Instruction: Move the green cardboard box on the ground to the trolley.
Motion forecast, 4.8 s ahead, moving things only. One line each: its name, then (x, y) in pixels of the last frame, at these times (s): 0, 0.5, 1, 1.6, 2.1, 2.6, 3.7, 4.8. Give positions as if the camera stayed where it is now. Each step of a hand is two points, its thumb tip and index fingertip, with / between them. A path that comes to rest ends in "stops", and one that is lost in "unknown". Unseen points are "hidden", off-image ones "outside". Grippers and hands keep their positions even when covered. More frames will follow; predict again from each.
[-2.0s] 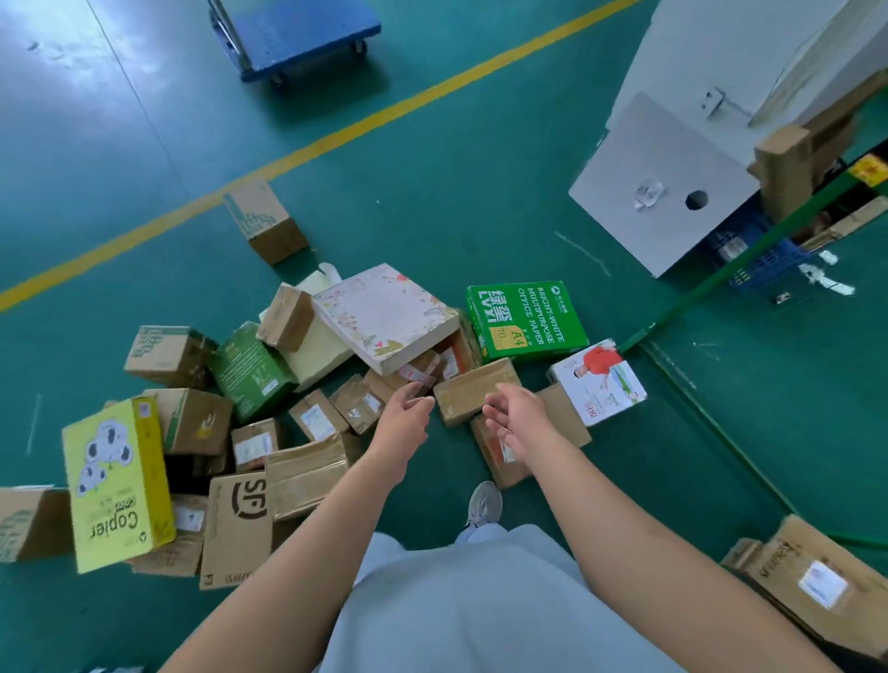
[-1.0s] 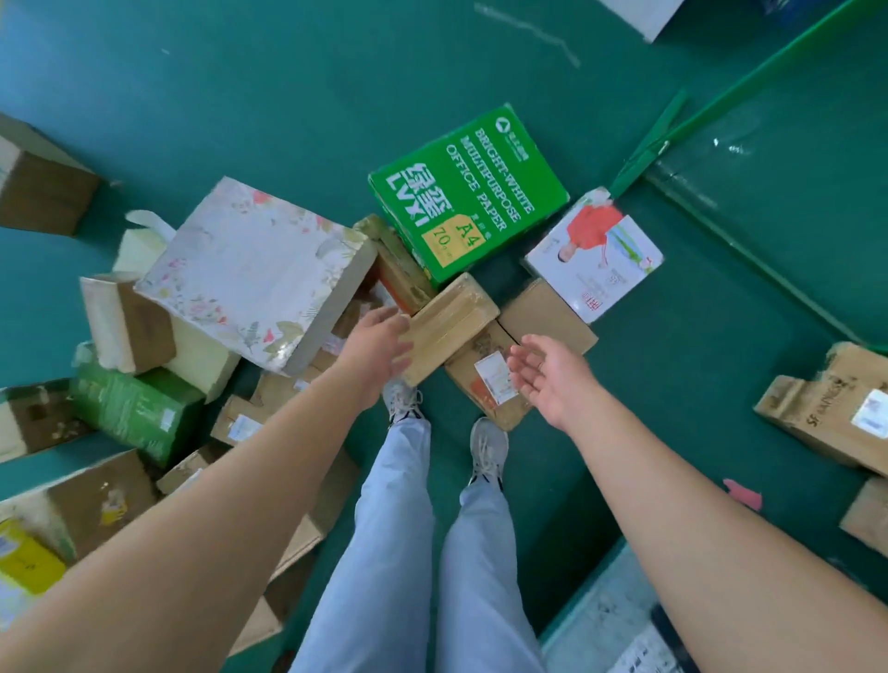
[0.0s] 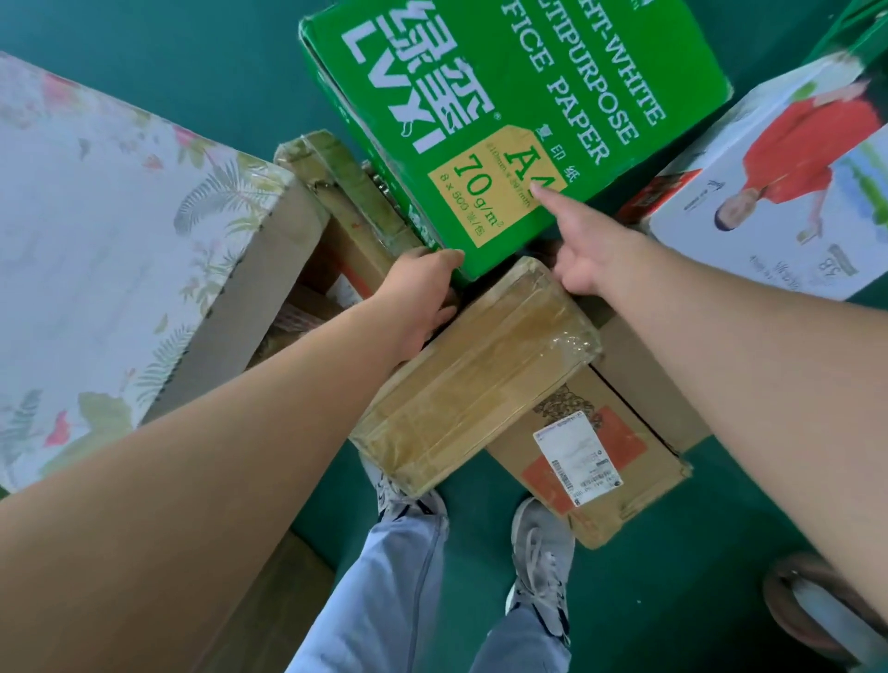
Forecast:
green A4 office paper box: (513, 90) (583, 55) hidden hidden hidden hidden hidden hidden
left hand: (458, 260)/(434, 253) (489, 174)/(482, 232) unknown
right hand: (521, 188)/(523, 222) (571, 148)/(556, 222) unknown

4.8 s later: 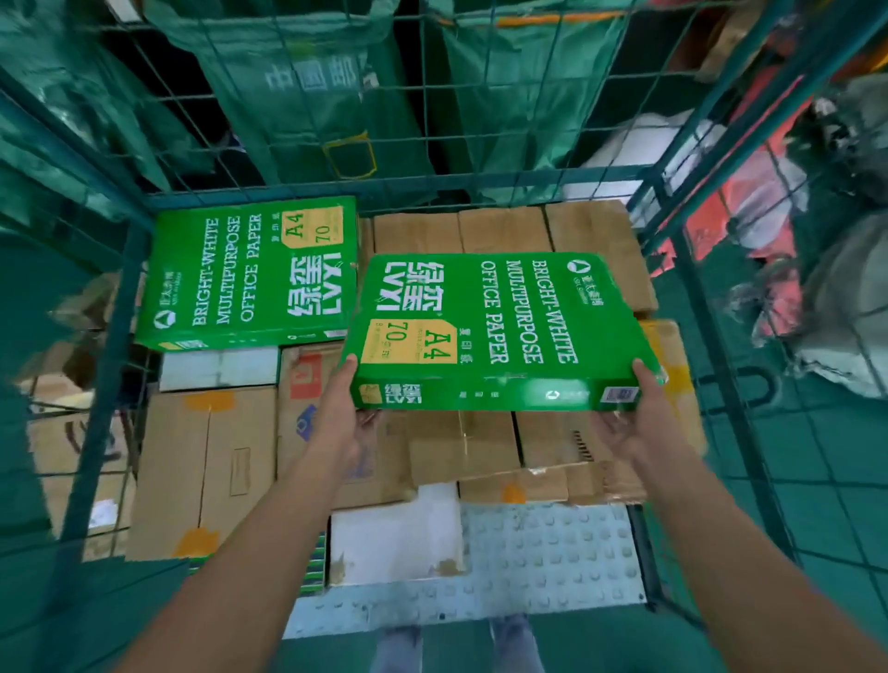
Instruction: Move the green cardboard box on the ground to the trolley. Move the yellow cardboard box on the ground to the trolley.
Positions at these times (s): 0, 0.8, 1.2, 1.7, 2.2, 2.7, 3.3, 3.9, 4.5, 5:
green A4 office paper box: (497, 327) (469, 260) stops
left hand: (361, 360)/(370, 367) (385, 320)/(365, 306) (383, 320)/(367, 303) (448, 367)/(437, 360) (541, 514)/(532, 501) outside outside unknown
right hand: (628, 364)/(612, 374) (513, 305)/(524, 290) (506, 308)/(519, 290) (540, 372)/(546, 345) (641, 541)/(624, 510) outside outside unknown

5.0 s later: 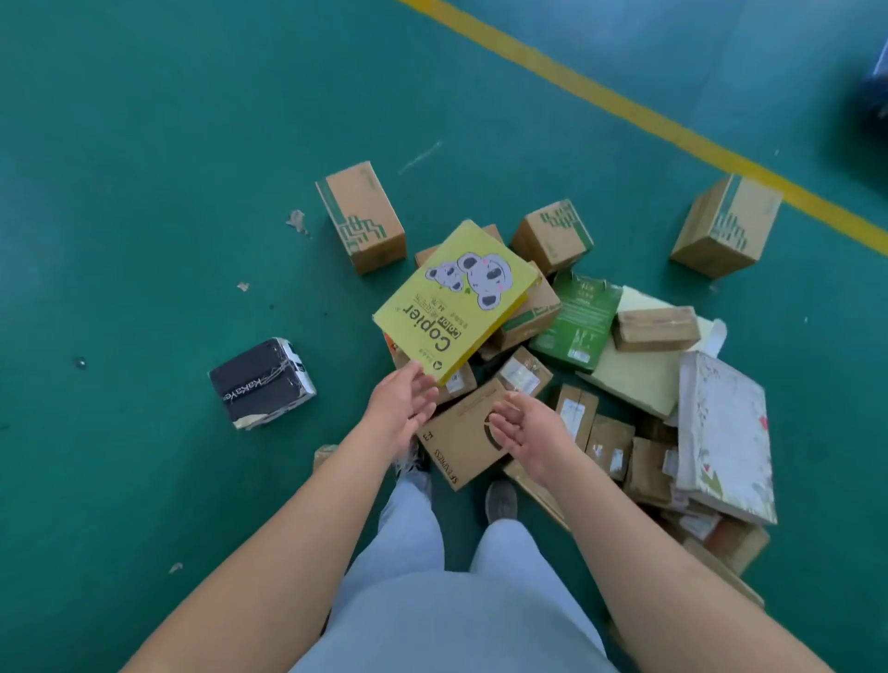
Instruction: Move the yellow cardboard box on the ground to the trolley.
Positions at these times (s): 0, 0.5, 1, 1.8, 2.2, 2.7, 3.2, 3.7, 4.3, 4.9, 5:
yellow Copier paper box with koalas: (457, 300) (457, 300) (457, 300) (445, 314) (427, 336) (387, 459) outside outside outside outside outside
left hand: (420, 364)/(429, 371) (413, 338)/(418, 346) (425, 349)/(426, 357) (419, 363)/(423, 379) (400, 409)/(405, 417) (368, 663)/(382, 645) outside outside outside outside outside
right hand: (509, 398)/(501, 401) (488, 365)/(482, 368) (465, 356)/(464, 362) (448, 349)/(452, 359) (433, 382)/(439, 394) (484, 449)/(479, 452) outside outside outside outside outside

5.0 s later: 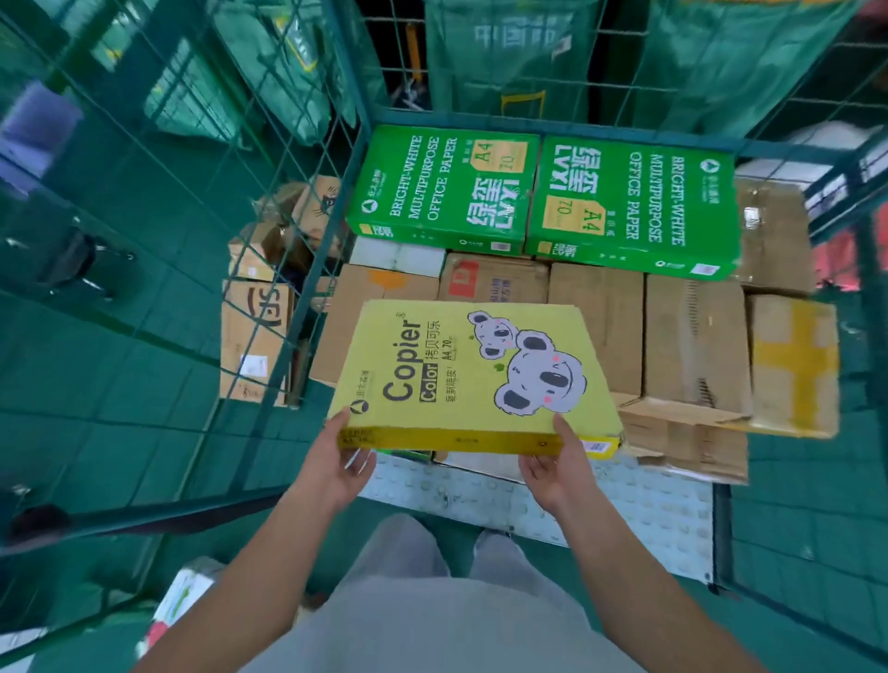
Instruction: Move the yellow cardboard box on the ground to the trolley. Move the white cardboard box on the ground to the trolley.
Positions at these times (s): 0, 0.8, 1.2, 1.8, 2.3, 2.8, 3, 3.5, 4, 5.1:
yellow Copier paper box with koalas: (475, 375) (417, 303) stops
left hand: (354, 409)/(361, 425) (327, 336)/(338, 345) (327, 350)/(339, 360) (341, 371)/(349, 376) (302, 503)/(318, 504) outside outside outside outside outside
right hand: (547, 415)/(532, 436) (453, 357)/(450, 364) (443, 369)/(443, 374) (465, 383)/(465, 385) (414, 472)/(409, 478) (307, 622)/(316, 620) outside outside outside outside

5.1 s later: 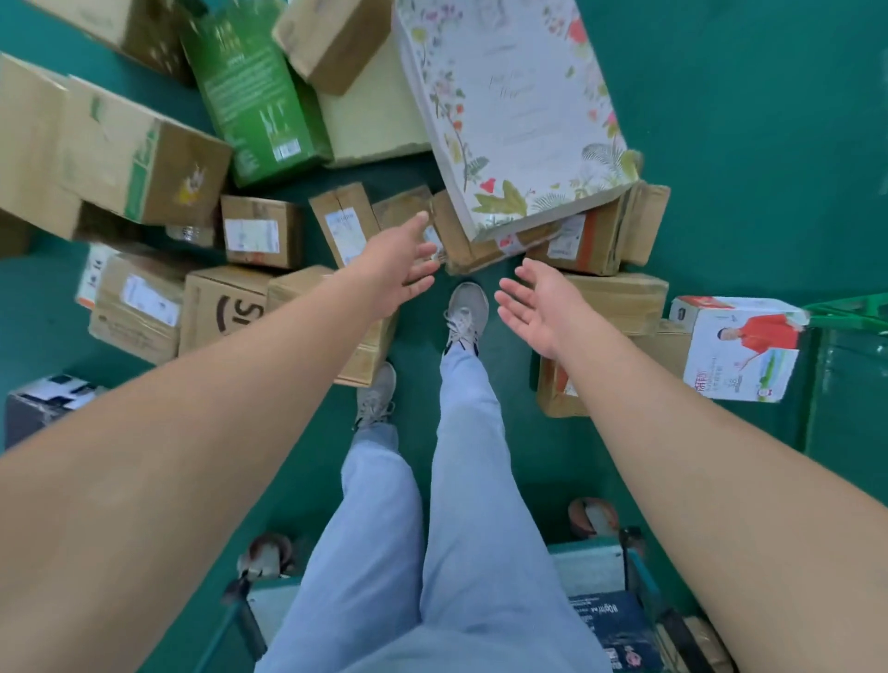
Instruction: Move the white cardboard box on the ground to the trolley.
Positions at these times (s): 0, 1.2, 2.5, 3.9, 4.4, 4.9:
white floral box: (513, 104) (522, 102) outside outside outside outside
left hand: (425, 217)/(429, 234) (441, 214)/(436, 224) outside outside outside outside
right hand: (521, 267)/(510, 275) (506, 178)/(498, 202) outside/(130, 581) outside outside outside

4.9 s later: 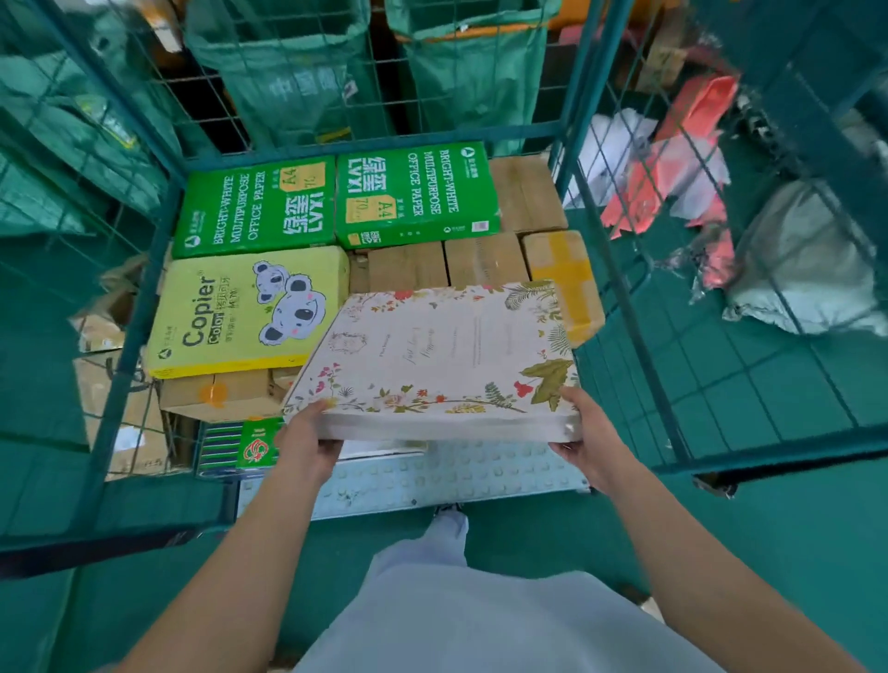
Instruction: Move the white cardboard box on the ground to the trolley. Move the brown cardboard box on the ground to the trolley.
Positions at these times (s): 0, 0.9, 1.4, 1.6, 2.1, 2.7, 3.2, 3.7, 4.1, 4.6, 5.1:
white floral box: (437, 358) (432, 283) (432, 287) (432, 287) (424, 294) (424, 294) (424, 294) (424, 294) hidden hidden hidden
left hand: (332, 402)/(326, 409) (362, 336)/(342, 354) (351, 334)/(358, 351) (358, 350)/(351, 347) (410, 353)/(384, 329) (469, 477)/(459, 425) outside/(610, 620) outside outside outside outside
right hand: (556, 392)/(553, 404) (516, 307)/(538, 303) (500, 328)/(527, 311) (498, 328)/(528, 311) (528, 343)/(557, 331) (581, 546)/(608, 531) outside outside outside outside outside

